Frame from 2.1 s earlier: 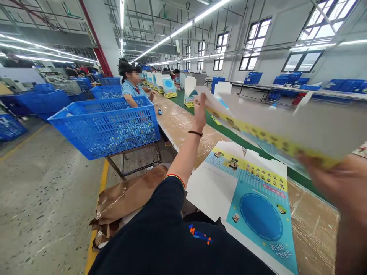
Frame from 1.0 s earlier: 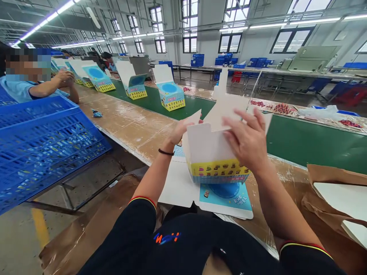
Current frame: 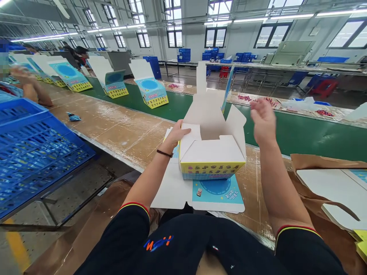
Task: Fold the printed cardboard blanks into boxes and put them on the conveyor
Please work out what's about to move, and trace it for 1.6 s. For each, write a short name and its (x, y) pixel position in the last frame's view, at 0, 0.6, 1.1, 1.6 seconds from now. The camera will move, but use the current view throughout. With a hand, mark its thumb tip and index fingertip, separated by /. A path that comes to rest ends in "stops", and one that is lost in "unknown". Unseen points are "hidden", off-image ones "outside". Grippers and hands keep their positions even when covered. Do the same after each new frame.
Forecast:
blue and yellow printed cardboard box: (211, 149) (208, 152) (209, 151) (197, 156)
left hand: (191, 132)/(188, 123) (196, 138)/(193, 128) (197, 130)/(194, 122) (163, 126)/(161, 117)
right hand: (247, 112)/(249, 103) (211, 136)/(208, 124) (225, 115)/(218, 116) (222, 119)/(224, 125)

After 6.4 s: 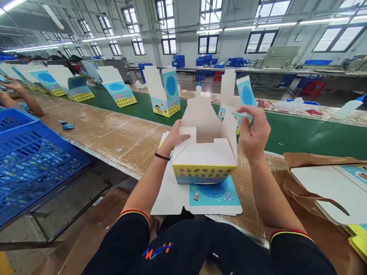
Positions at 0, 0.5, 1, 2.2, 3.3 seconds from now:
blue and yellow printed cardboard box: (205, 153) (203, 156) (203, 156) (184, 160) hidden
left hand: (190, 136)/(184, 121) (185, 134)/(190, 132) (197, 147)/(196, 127) (138, 155)/(143, 149) (175, 166)/(171, 159)
right hand: (236, 118)/(229, 105) (210, 133)/(206, 131) (204, 144)/(202, 126) (211, 143)/(217, 136) unknown

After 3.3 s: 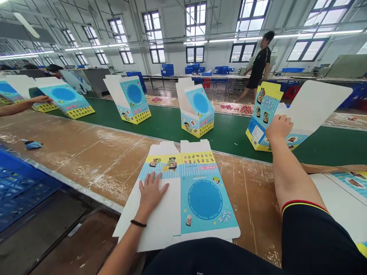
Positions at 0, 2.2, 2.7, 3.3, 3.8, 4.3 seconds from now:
blue and yellow printed cardboard box: (181, 197) (157, 152) (176, 159) (179, 168) (181, 153) (179, 153)
left hand: (164, 183)/(159, 174) (114, 155)/(133, 135) (153, 132)/(168, 123) (141, 138)/(162, 126) (170, 141)/(162, 129) (169, 138)/(162, 130)

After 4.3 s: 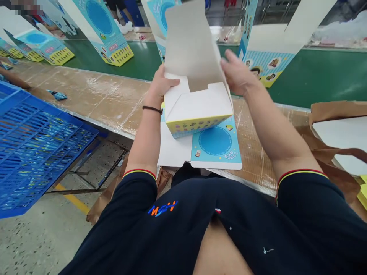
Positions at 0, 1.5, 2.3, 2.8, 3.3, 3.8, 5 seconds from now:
blue and yellow printed cardboard box: (196, 92) (161, 112) hidden outside (366, 41) stops
blue and yellow printed cardboard box: (201, 144) (201, 144) (201, 144) (201, 144) (201, 144) (193, 131) (119, 64)
left hand: (182, 80)/(173, 69) (141, 104)/(132, 88) (162, 132)/(157, 128) (160, 137)/(155, 132) (162, 135)/(157, 130) (166, 133)/(161, 127) (83, 35)/(67, 30)
right hand: (212, 64)/(216, 54) (198, 101)/(202, 106) outside unknown

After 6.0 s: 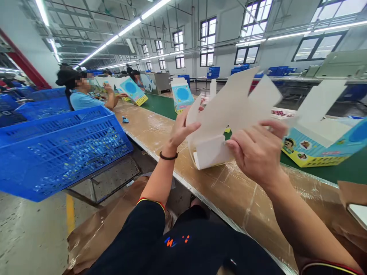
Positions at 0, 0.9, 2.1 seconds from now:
blue and yellow printed cardboard box: (229, 126) (224, 153) (219, 155)
left hand: (201, 124)/(204, 107) (214, 142)/(204, 123) (211, 147)/(210, 133)
right hand: (224, 139)/(227, 142) (208, 152)/(206, 154) (224, 144)/(224, 131)

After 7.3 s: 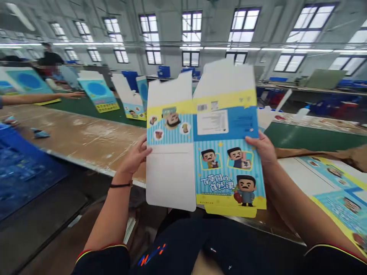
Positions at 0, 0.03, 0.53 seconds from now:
bunch of flat printed cardboard blanks: (201, 141) (194, 145) (179, 178)
right hand: (241, 139)/(242, 131) (230, 141)/(231, 134) (200, 163)/(203, 162)

